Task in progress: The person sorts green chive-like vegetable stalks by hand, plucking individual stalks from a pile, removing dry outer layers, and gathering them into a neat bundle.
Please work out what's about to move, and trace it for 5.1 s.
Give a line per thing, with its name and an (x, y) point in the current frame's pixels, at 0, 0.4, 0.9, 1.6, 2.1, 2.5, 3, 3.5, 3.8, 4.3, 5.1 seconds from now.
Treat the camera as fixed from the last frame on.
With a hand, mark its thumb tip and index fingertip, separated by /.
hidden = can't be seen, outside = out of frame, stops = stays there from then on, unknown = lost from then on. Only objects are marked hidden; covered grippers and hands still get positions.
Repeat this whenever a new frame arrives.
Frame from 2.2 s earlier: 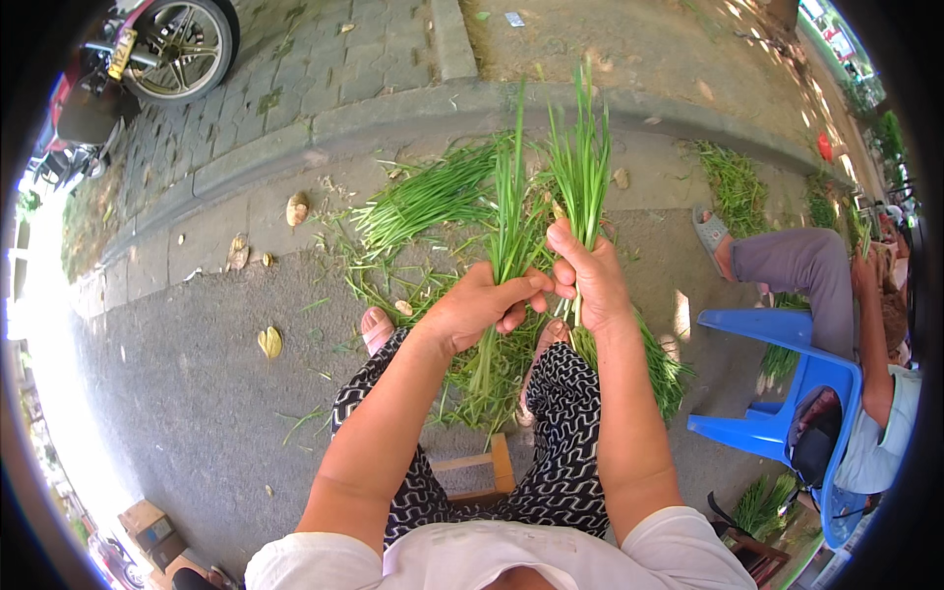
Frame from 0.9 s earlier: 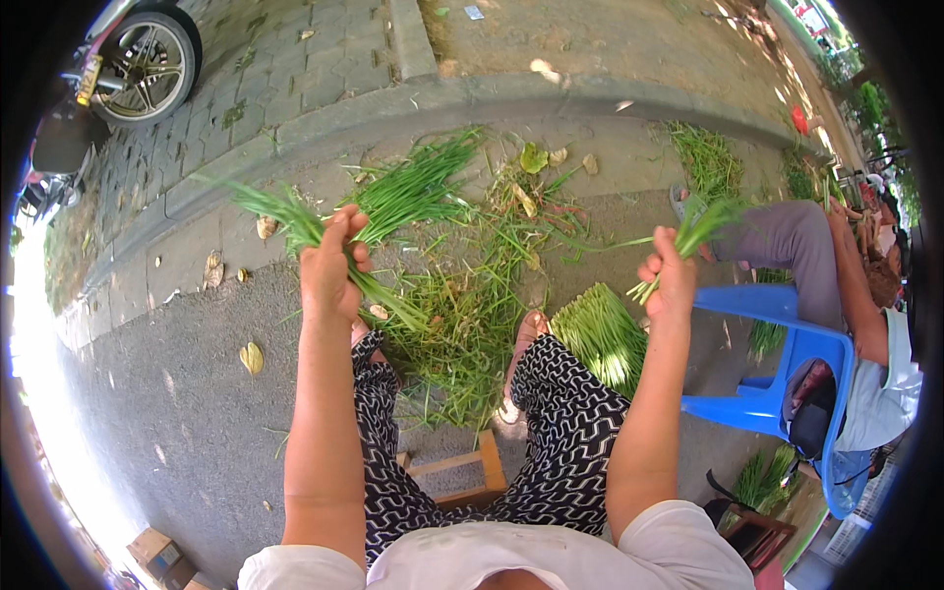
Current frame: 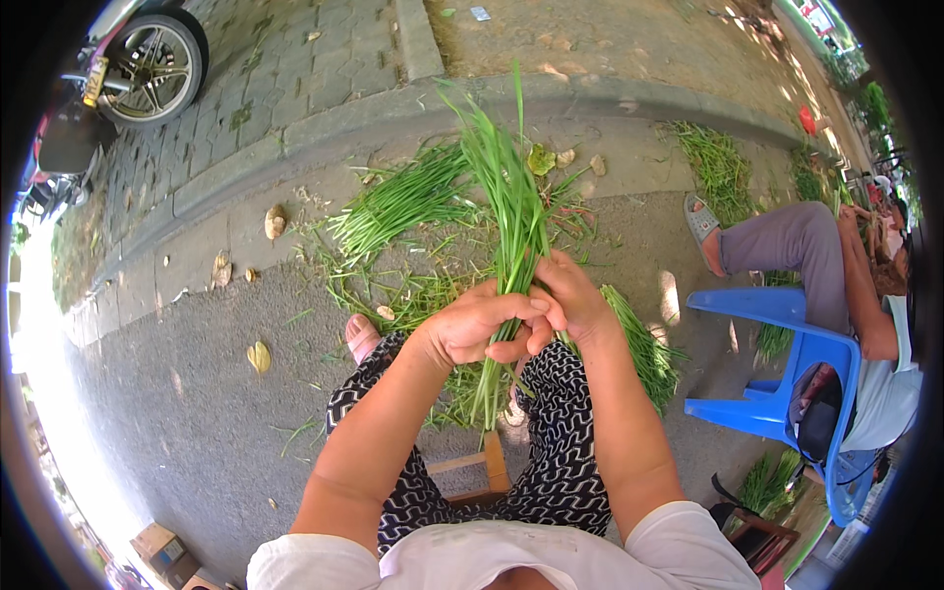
bunch of green chive stalks: (507, 273) (434, 246) (331, 244) (430, 252) (485, 263) (398, 251) (402, 263) (423, 241) (412, 244) (437, 254) (461, 265)
bundle of green chive stalks: (531, 221) (602, 204) (629, 201) (556, 211) (517, 220) (593, 203) (507, 236) (484, 229) (491, 227) (548, 205) (514, 195)
left hand: (542, 299)/(558, 318) (465, 243)/(483, 245) (363, 224)/(380, 221) (466, 261)/(485, 276) (521, 301)/(522, 319) (421, 225)/(442, 232) (400, 215)/(423, 214) (440, 226)/(447, 213) (440, 234)/(446, 216) (454, 259)/(472, 246) (473, 291)/(482, 292)
right hand: (529, 253)/(518, 274) (580, 229)/(578, 218) (608, 242)/(602, 235) (543, 245)/(543, 257) (504, 256)/(500, 273) (580, 220)/(570, 219) (487, 278)/(493, 276) (467, 296)/(465, 284) (471, 278)/(471, 272) (514, 227)/(520, 224) (499, 235)/(502, 224)

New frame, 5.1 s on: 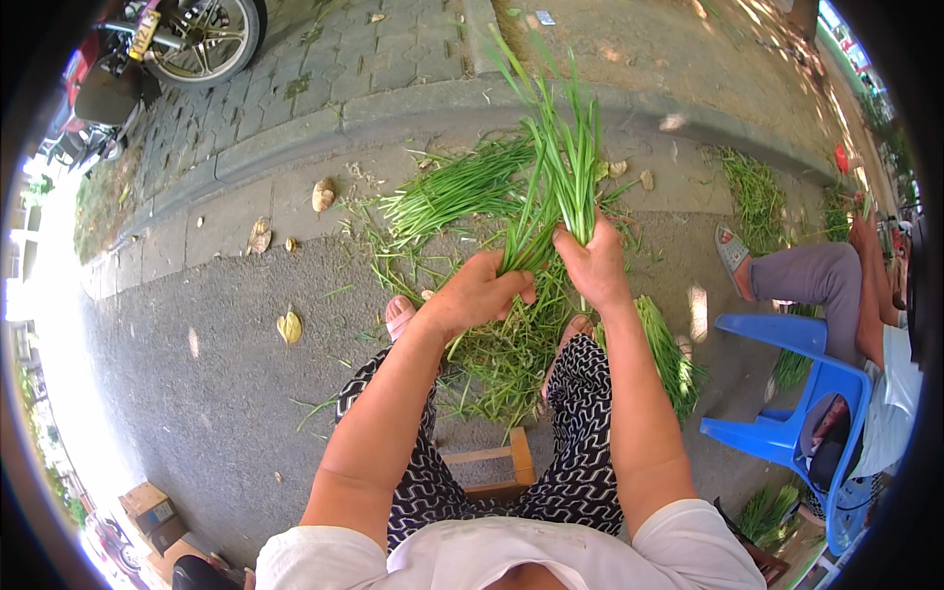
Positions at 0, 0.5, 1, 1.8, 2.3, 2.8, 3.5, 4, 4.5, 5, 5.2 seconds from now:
bunch of green chive stalks: (519, 251) (494, 244) (521, 252) (471, 240) (430, 252) (443, 230) (474, 237) (494, 218) (487, 221) (498, 229) (490, 228)
bundle of green chive stalks: (575, 192) (616, 211) (581, 197) (524, 229) (621, 185) (514, 230) (537, 196) (667, 203) (551, 220) (550, 200) (562, 197)
left hand: (529, 277)/(536, 279) (517, 266)/(520, 256) (522, 273)/(527, 260) (476, 219)/(489, 211) (432, 221)/(442, 215) (452, 221)/(461, 214) (483, 215)/(493, 208) (512, 210)/(516, 203) (508, 216)/(518, 208) (507, 215)/(509, 208) (508, 223)/(513, 211)
right hand: (559, 227)/(561, 218) (586, 213)/(589, 213) (570, 238)/(571, 238) (503, 274)/(505, 261) (610, 204)/(596, 199) (487, 263)/(487, 253) (510, 257)/(505, 239) (624, 221)/(622, 215) (534, 267)/(536, 266) (528, 262)/(525, 242) (536, 253)/(529, 225)

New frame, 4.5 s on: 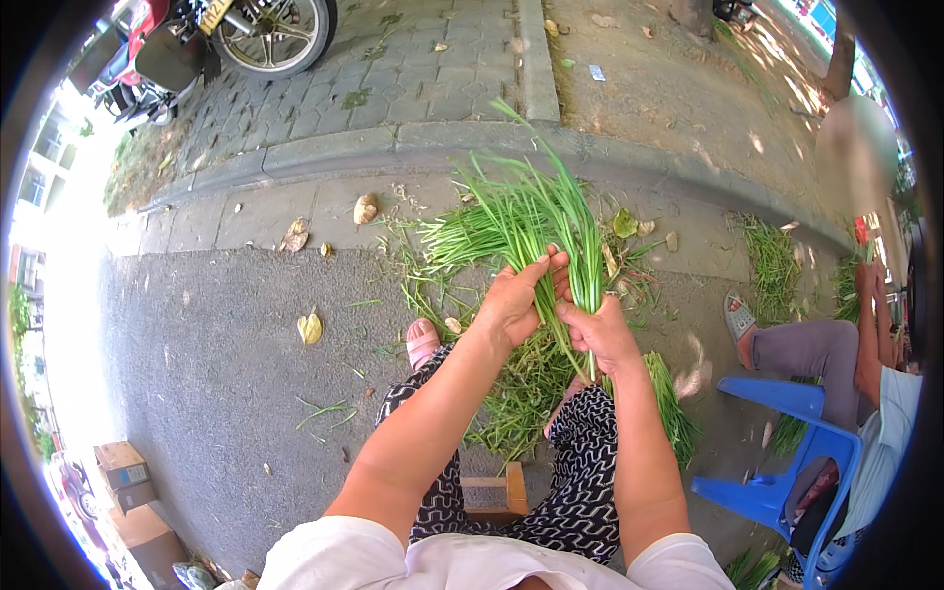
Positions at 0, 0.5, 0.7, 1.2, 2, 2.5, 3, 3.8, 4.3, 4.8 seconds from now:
bunch of green chive stalks: (524, 258) (532, 267) (525, 265) (529, 292) (557, 245) (543, 258) (556, 243) (531, 254) (495, 243) (503, 247)
bundle of green chive stalks: (581, 265) (582, 247) (594, 245) (658, 274) (605, 252) (679, 281) (615, 256) (636, 253) (576, 250) (567, 258)
left hand: (543, 256)/(553, 251) (543, 255)/(544, 249) (542, 263)/(547, 253) (535, 258)/(543, 251) (554, 245)/(561, 248) (550, 235)/(557, 236) (582, 262)/(579, 271) (541, 236)/(560, 234) (505, 216)/(523, 207) (507, 215)/(527, 206)
right hand: (560, 306)/(561, 305) (556, 300)/(555, 282) (565, 293)/(562, 267) (625, 278)/(615, 287) (572, 281)/(568, 277) (667, 271)/(651, 278) (586, 285)/(579, 273) (611, 274)/(614, 275) (554, 289)/(553, 286) (547, 293)/(547, 295)

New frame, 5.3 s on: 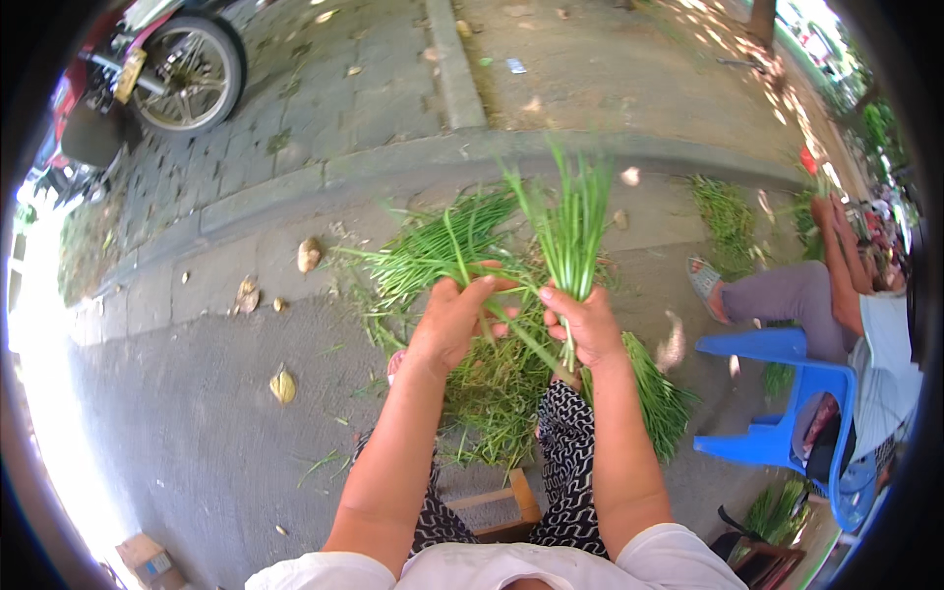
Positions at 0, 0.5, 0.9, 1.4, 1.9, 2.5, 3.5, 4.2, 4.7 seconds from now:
bunch of green chive stalks: (469, 280) (454, 292) (446, 285) (439, 265) (415, 234) (385, 210) hidden hidden hidden
bundle of green chive stalks: (569, 251) (609, 252) (609, 257) (524, 268) (495, 271) (568, 265) (519, 262) (483, 272) (479, 257)
left hand: (485, 278)/(494, 269) (454, 271)/(462, 265) (440, 261)/(450, 255) (455, 266)/(459, 254) (447, 275)/(444, 253) (398, 262)/(408, 252) (480, 292)/(496, 294) (451, 298)/(472, 297) (438, 288)/(454, 287)
right hand: (542, 292)/(545, 290) (584, 274)/(587, 277) (587, 266)/(589, 269) (508, 312)/(507, 308) (475, 315)/(465, 290) (538, 273)/(539, 276) (492, 303)/(489, 302) (463, 315)/(464, 321) (455, 298)/(458, 306)

